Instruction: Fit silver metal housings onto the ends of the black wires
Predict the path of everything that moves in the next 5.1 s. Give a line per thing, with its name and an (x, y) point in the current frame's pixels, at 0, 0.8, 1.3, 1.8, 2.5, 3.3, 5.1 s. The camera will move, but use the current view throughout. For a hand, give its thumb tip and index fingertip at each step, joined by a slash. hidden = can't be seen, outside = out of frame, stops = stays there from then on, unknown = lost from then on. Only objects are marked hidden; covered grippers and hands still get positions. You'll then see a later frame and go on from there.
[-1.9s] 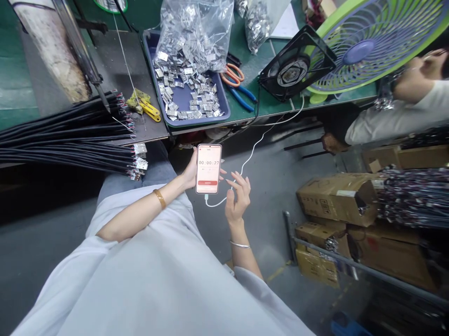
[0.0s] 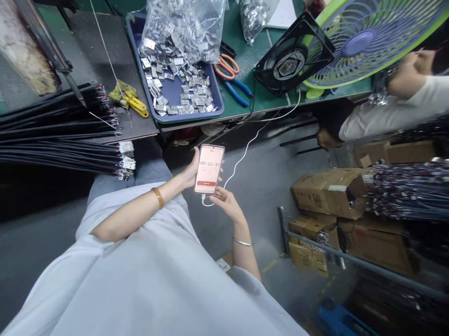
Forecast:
smartphone: (209, 169) (238, 156) (258, 148) (236, 155) (205, 160) (230, 133) hidden
white charging cable: (248, 144) (269, 123) (276, 114) (266, 121) (255, 150) (264, 120) (243, 134)
left hand: (193, 147)/(225, 161) (195, 147)/(204, 157) (202, 155)/(203, 168) (209, 152)/(210, 160) (208, 154)/(208, 155) (198, 153)/(197, 158) unknown
right hand: (208, 196)/(205, 190) (241, 170)/(236, 175) (257, 160)/(251, 164) (239, 172)/(233, 174) (227, 196)/(229, 200) (243, 129)/(238, 134) (243, 140)/(241, 139)

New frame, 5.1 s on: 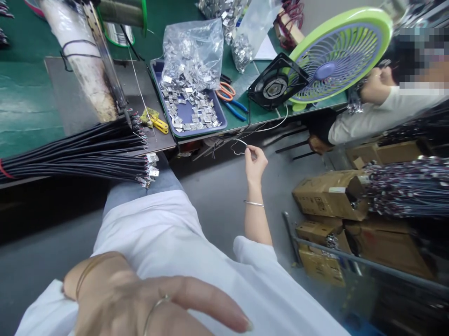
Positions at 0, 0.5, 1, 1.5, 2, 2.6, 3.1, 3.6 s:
right hand: (246, 147)/(243, 147) (187, 176)/(185, 175) (171, 179)/(167, 179) (145, 156)/(140, 145) (154, 162)/(143, 167) (176, 143)/(171, 134) (213, 137)/(208, 129) (267, 128)/(270, 126)

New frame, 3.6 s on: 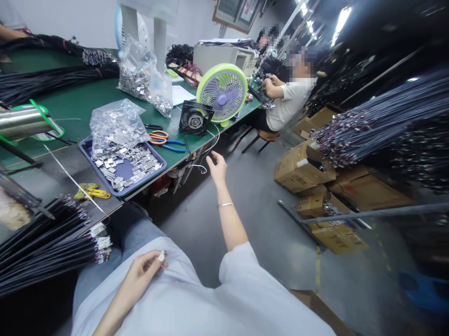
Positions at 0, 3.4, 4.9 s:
white charging cable: (207, 152) (207, 152) (215, 142)
left hand: (167, 255)/(166, 268) (150, 230)/(149, 244) (163, 224)/(157, 235)

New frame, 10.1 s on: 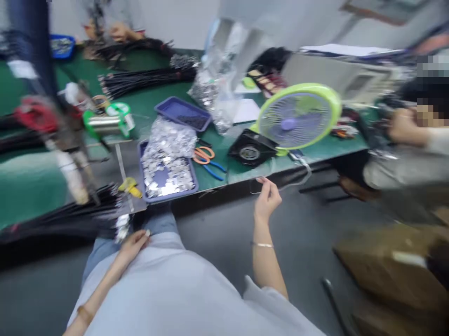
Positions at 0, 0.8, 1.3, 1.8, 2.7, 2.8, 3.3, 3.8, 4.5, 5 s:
silver metal housing: hidden hidden hidden hidden (111, 214) (109, 215) (104, 217) (108, 216) (106, 211) (99, 225)
black wire: hidden (69, 221) (75, 222) (73, 219) (65, 222) (63, 224) (65, 224) (67, 223) (59, 221) (56, 227)
left hand: (158, 232)/(152, 243) (95, 219)/(105, 220) (102, 224)/(110, 223) (102, 219)/(110, 219) (103, 219)/(109, 219) (102, 221)/(108, 222) (104, 222)/(108, 224) (103, 221)/(111, 222) (106, 218)/(107, 219) (101, 224)/(102, 226)
right hand: (268, 182)/(258, 177) (102, 244)/(91, 249) (168, 178)/(170, 180) (170, 176)/(169, 177) (114, 219)/(109, 223) (111, 217)/(108, 222) (104, 220)/(104, 222) (104, 219)/(108, 220) (109, 215)/(104, 223) (104, 229)/(94, 233)

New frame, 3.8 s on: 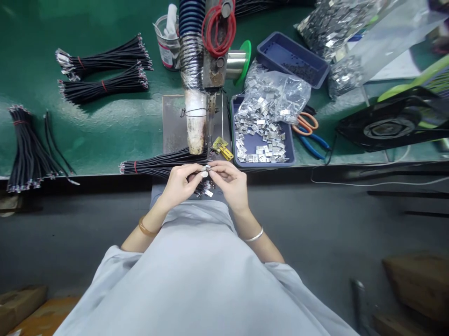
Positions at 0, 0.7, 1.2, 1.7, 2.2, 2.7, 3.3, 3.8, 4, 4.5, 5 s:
left hand: (204, 172)/(207, 175) (207, 170)/(208, 171) (208, 174)/(204, 177) (205, 169)/(206, 173) (208, 162)/(207, 167) (207, 162)/(206, 168) (206, 167)/(208, 171) (207, 164)/(208, 168) (208, 163)/(206, 169) (205, 165)/(207, 170) (206, 169)/(206, 174)
right hand: (207, 170)/(206, 172) (213, 168)/(211, 174) (212, 180)/(208, 181) (211, 175)/(209, 179) (214, 169)/(211, 175) (213, 168)/(209, 176) (214, 167)/(211, 171) (212, 166)/(210, 169) (213, 166)/(210, 171) (212, 165)/(210, 170) (214, 170)/(214, 176)

